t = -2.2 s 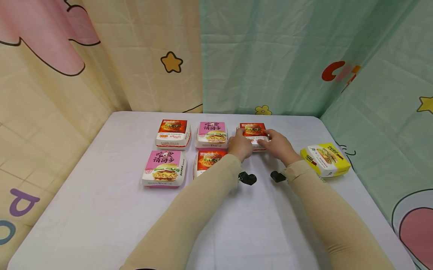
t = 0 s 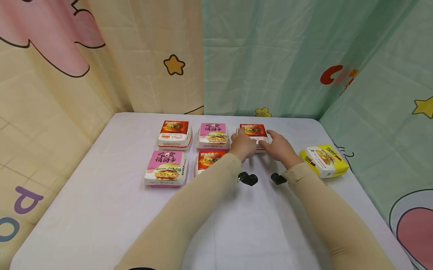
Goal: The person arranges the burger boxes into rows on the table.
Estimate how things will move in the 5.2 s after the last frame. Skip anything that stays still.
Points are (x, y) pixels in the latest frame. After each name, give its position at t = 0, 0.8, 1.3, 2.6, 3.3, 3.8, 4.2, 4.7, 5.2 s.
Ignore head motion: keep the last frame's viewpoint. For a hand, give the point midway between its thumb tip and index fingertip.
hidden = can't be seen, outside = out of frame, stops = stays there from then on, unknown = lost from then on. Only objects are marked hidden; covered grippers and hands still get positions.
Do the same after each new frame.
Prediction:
yellow burger box: (324, 160) (324, 160) (324, 160) (322, 161) (315, 162) (313, 162) (311, 162) (303, 163) (293, 163)
left hand: (247, 135) (261, 129) (281, 136) (300, 154) (302, 159) (300, 160) (299, 161) (293, 163) (282, 164)
right hand: (263, 136) (273, 134) (303, 137) (336, 158) (325, 159) (322, 158) (320, 157) (308, 156) (296, 155)

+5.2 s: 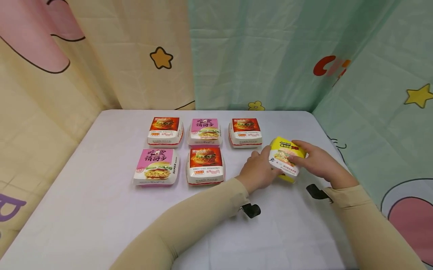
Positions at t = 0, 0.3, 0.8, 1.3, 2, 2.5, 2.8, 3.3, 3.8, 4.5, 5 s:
yellow burger box: (286, 157) (281, 158) (274, 160) (269, 161) (263, 163) (260, 162) (258, 162) stops
left hand: (276, 159) (269, 160) (264, 161) (259, 163) (252, 164) (249, 161) (248, 161) stops
right hand: (290, 150) (283, 150) (276, 151) (270, 152) (264, 154) (265, 153) (264, 154) (265, 157) stops

